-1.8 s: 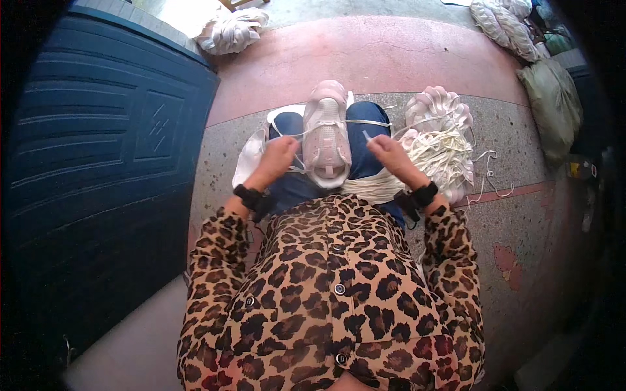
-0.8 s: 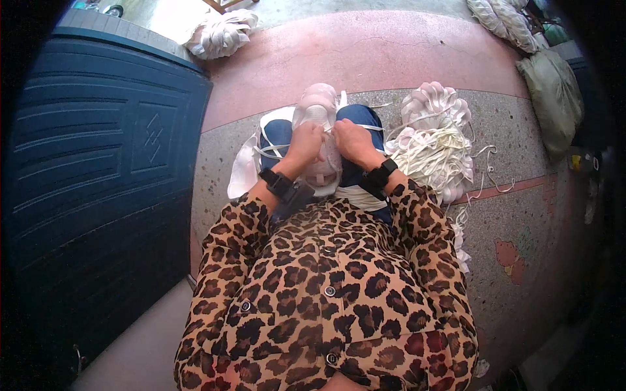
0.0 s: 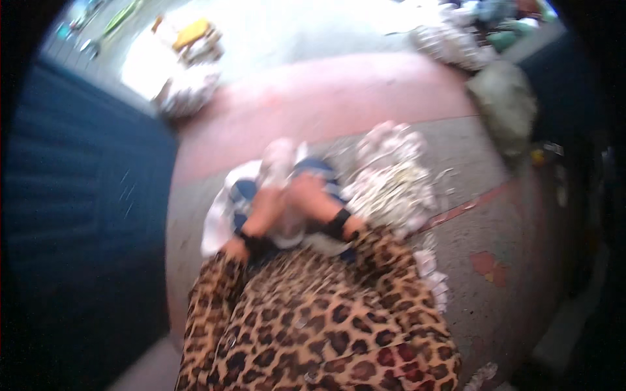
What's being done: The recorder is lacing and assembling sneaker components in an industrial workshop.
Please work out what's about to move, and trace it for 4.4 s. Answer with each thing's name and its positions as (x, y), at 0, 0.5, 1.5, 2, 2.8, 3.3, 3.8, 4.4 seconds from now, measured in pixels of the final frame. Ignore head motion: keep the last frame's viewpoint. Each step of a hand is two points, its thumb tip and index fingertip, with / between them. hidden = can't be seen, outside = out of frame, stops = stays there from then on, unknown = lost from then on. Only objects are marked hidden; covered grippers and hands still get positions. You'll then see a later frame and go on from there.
white shoelace: (284, 184) (286, 178) (272, 189) (272, 178) (277, 190) (275, 186) (275, 190) (275, 192)
pale pink sneaker upper: (282, 191) (284, 189) (279, 197) (282, 196) (282, 197) (281, 196) (276, 197) (274, 202)
left hand: (287, 194)/(285, 194) (287, 194)/(285, 194) (263, 206)/(265, 202) (267, 187)/(264, 189) (277, 202)/(268, 196) (266, 199)/(270, 192) (285, 221)/(290, 216) (277, 201)/(279, 202)
right hand: (296, 196)/(299, 192) (294, 192)/(296, 189) (278, 199)/(279, 192) (279, 179)/(283, 178) (280, 194)/(287, 198) (273, 200)/(277, 200) (301, 223)/(306, 225) (281, 196)/(276, 198)

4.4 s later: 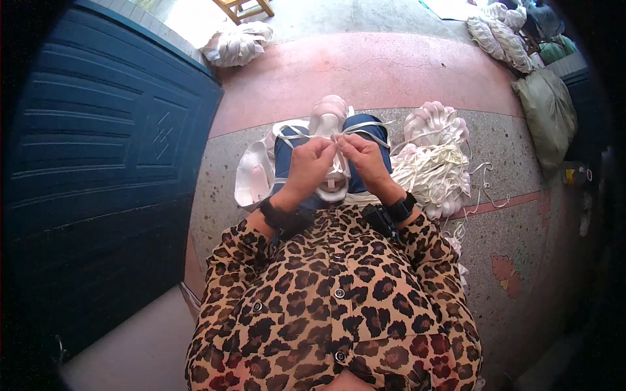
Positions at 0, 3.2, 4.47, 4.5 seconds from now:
white shoelace: (333, 138) (405, 165) (342, 164) (341, 164)
left hand: (334, 147)/(334, 150) (334, 141)/(332, 141) (332, 129)/(332, 128) (329, 127)/(330, 126)

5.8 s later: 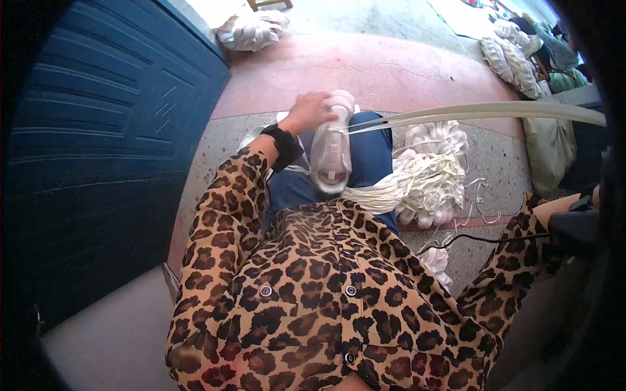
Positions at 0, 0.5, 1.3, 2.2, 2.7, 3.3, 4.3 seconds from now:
white shoelace: (377, 122) (340, 125) (338, 132) (335, 134) (339, 133) (334, 134) (354, 120)
left hand: (337, 118)/(332, 100) (189, 17)/(190, 26) (313, 130)/(312, 131) (319, 139)/(313, 141) (325, 141)/(324, 140) (319, 148)/(315, 142) (341, 117)/(341, 112)

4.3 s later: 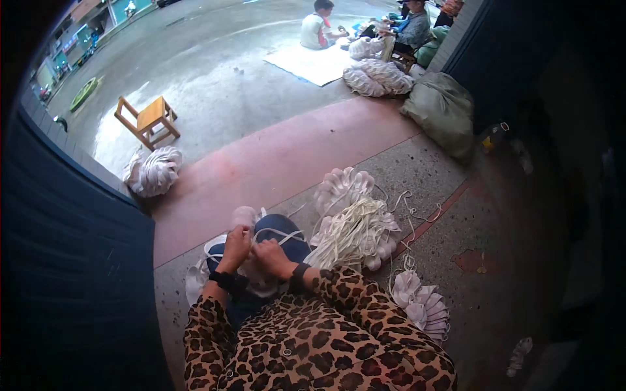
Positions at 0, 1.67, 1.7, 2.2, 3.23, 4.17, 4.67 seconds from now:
white shoelace: (258, 233) (249, 249) (249, 249) (246, 252) (246, 249) (265, 249) (250, 251)
left hand: (248, 235)/(247, 231) (236, 251)/(233, 251) (233, 254)/(231, 253) (231, 250)/(235, 260) (222, 245)/(227, 254) (249, 243)/(248, 241) (147, 226)/(149, 237)
right hand: (257, 258)/(255, 253) (265, 254)/(266, 254) (263, 261)/(265, 260) (255, 267)/(257, 267) (251, 263)/(252, 260) (489, 152)/(491, 159) (455, 153)/(453, 150)

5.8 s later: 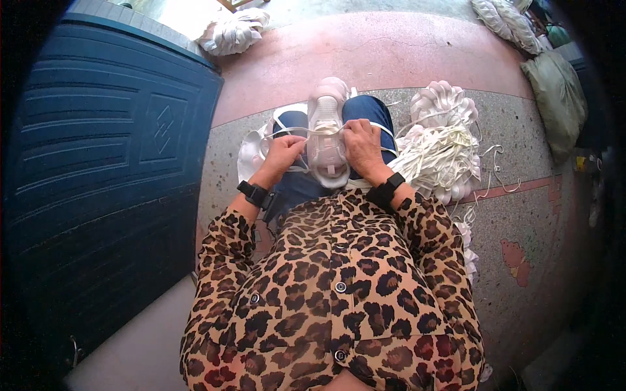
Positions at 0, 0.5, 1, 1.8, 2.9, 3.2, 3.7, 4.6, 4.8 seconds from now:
left hand: (306, 142)/(309, 145) (305, 140)/(305, 142) (312, 137)/(308, 139) (317, 153)/(312, 141) (321, 135)/(318, 130) (339, 141)/(333, 141) (333, 139)/(331, 140) (312, 158)/(307, 155) (317, 138)/(316, 134)
right hand: (349, 140)/(347, 137) (345, 137)/(347, 136) (344, 139)/(350, 140) (337, 143)/(349, 140) (347, 153)/(348, 139) (346, 150)/(347, 140) (347, 152)/(346, 139) (331, 159)/(328, 146) (325, 170)/(326, 166)

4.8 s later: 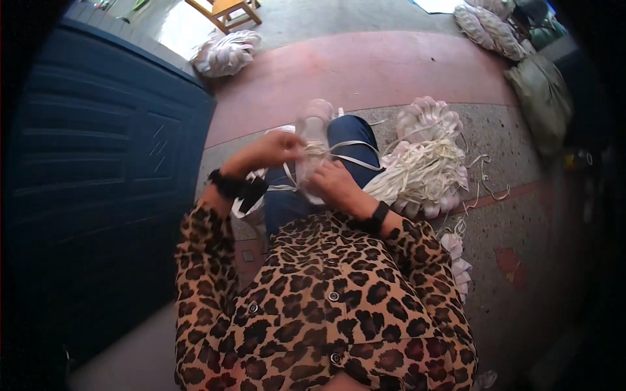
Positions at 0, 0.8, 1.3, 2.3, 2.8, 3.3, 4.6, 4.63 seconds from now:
white shoelace: (316, 151) (328, 151) (332, 156) (316, 147) (313, 149) (320, 155) (311, 151) (308, 154)
left hand: (305, 157)/(303, 153) (335, 142)/(329, 142) (328, 144)/(326, 142) (301, 155)/(297, 156) (293, 143)/(295, 144) (299, 146)/(300, 146) (148, 108)/(153, 112) (125, 113)/(131, 115)
right hand: (314, 187)/(315, 183) (320, 190)/(320, 187) (592, 223)/(567, 212) (311, 162)/(309, 164) (333, 165)/(337, 163) (543, 178)/(539, 192) (379, 151)/(371, 146) (364, 159)/(357, 151)

